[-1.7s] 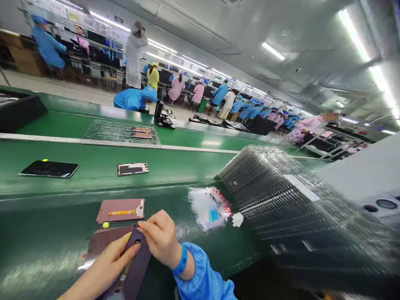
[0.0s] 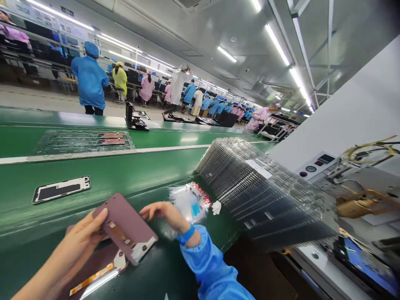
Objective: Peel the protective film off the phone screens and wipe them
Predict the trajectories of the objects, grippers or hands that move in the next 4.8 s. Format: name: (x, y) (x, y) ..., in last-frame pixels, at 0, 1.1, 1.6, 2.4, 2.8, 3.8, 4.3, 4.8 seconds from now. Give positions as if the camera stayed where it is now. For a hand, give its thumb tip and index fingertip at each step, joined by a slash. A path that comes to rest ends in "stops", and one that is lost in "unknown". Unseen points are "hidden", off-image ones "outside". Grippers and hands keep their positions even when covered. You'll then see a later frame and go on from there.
phone screen with mauve back: (125, 227) (135, 230) (106, 251) (89, 276) (85, 279) (89, 276) (93, 273) (92, 257)
black and silver phone frame: (62, 189) (16, 213) (92, 286) (93, 275) (92, 277) (90, 280) (89, 282) (104, 263)
left hand: (111, 213)/(113, 213) (7, 207)/outside (63, 290)/(81, 236) (93, 293)/(98, 241) (94, 292)/(98, 240) (94, 299)/(96, 241) outside/(97, 243) (87, 265)/(102, 248)
right hand: (161, 200)/(151, 215) (149, 210)/(128, 217) (125, 283)/(120, 232) outside/(104, 255) outside/(104, 257) outside/(101, 260) outside/(99, 263) outside/(111, 241)

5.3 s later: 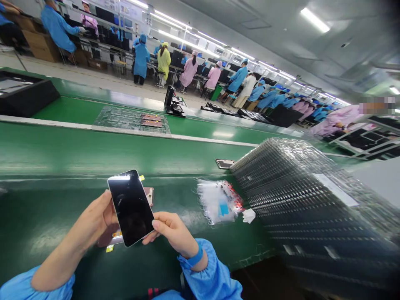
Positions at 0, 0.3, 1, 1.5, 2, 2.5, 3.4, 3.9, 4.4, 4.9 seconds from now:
phone screen with mauve back: (131, 208) (144, 193) (124, 166) (93, 155) (93, 155) (93, 155) (93, 155) (93, 155) hidden hidden
phone screen with mauve back: (107, 238) (107, 238) (121, 229) (136, 211) (140, 232) (141, 240) (145, 250) (136, 211) (134, 200) (186, 193)
black and silver phone frame: (131, 209) (142, 196) (123, 167) hidden hidden hidden hidden hidden hidden hidden
clear protective film: hidden hidden hidden hidden hidden hidden (142, 228) (177, 244) (212, 194) hidden
left hand: (121, 190)/(138, 189) (143, 228)/(132, 243) (113, 158)/(119, 160) (109, 169)/(104, 165) (142, 220)/(147, 219) (148, 224)/(152, 219) (143, 227)/(151, 226) (135, 194)/(135, 193) (127, 179)/(133, 177) (176, 164)/(177, 174)
right hand: (152, 221)/(143, 225) (158, 213)/(151, 217) (136, 235)/(136, 217) (150, 227)/(144, 217) (158, 213)/(154, 200) (151, 226)/(145, 226) (148, 239)/(140, 234) (211, 238)/(199, 236) (227, 181)/(227, 180) (195, 181)/(169, 189)

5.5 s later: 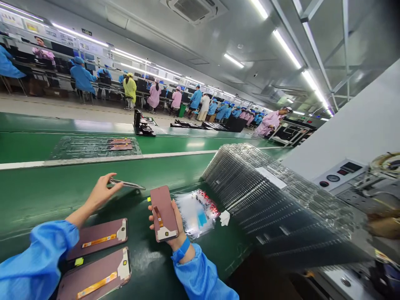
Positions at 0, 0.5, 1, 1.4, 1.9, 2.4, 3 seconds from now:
phone screen with mauve back: (164, 213) (152, 230) (128, 248) (116, 272) (116, 275) (113, 277) (111, 280)
black and silver phone frame: (127, 184) (99, 276) (94, 291) (79, 281) (69, 289) (72, 288) (68, 291)
left hand: (123, 183)/(117, 176) (84, 274)/(98, 234) (81, 289)/(100, 243) (99, 295)/(106, 241) (100, 295)/(106, 241) outside/(106, 244) outside/(103, 246)
right hand: (172, 197)/(153, 204) (155, 234)/(149, 209) (129, 297)/(125, 244) outside/(109, 263) outside/(107, 267) outside/(106, 270) outside/(99, 278)

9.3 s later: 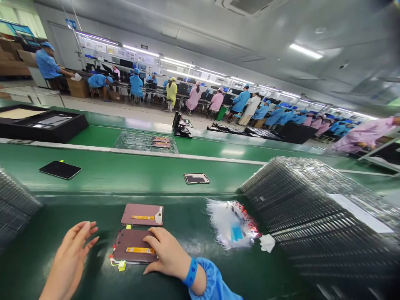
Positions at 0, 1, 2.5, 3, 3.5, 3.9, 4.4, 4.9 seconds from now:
phone screen with mauve back: (136, 246) (153, 250) (152, 255) (164, 240) (174, 227) (181, 219) (185, 218) (187, 222)
black and silver phone frame: (196, 178) (196, 178) (196, 178) (196, 178) (196, 178) (196, 178) (136, 176) (132, 214)
clear protective film: hidden hidden (146, 248) (228, 213) (221, 211) hidden hidden hidden
left hand: (90, 223)/(90, 223) (157, 234)/(157, 232) (158, 229)/(157, 235) unknown
right hand: (141, 278)/(144, 242) (168, 216)/(163, 214) (149, 254)/(152, 260) (241, 197)/(237, 200) (222, 197)/(222, 197) (192, 206)/(165, 216) (192, 207)/(175, 210) (193, 220)/(181, 208)

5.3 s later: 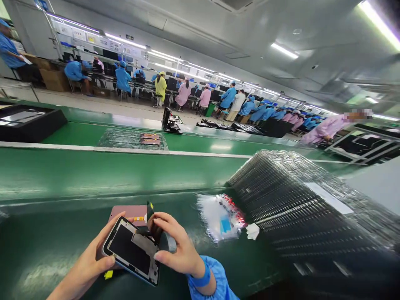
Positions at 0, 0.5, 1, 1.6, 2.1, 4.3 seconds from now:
phone screen with mauve back: (152, 223) (141, 243) (149, 238) (145, 244) (144, 245) (131, 230)
black and silver phone frame: (132, 250) (124, 248) (126, 248) (125, 241) (125, 238) (134, 227)
left hand: (114, 252)/(122, 215) (124, 258)/(129, 218) (122, 253)/(126, 215) (135, 254)/(134, 216) (134, 254)/(135, 216) unknown
right hand: (154, 263)/(154, 221) (144, 279)/(143, 233) (150, 276)/(146, 232) (144, 285)/(142, 235) (142, 289)/(141, 237) (154, 240)/(143, 246)

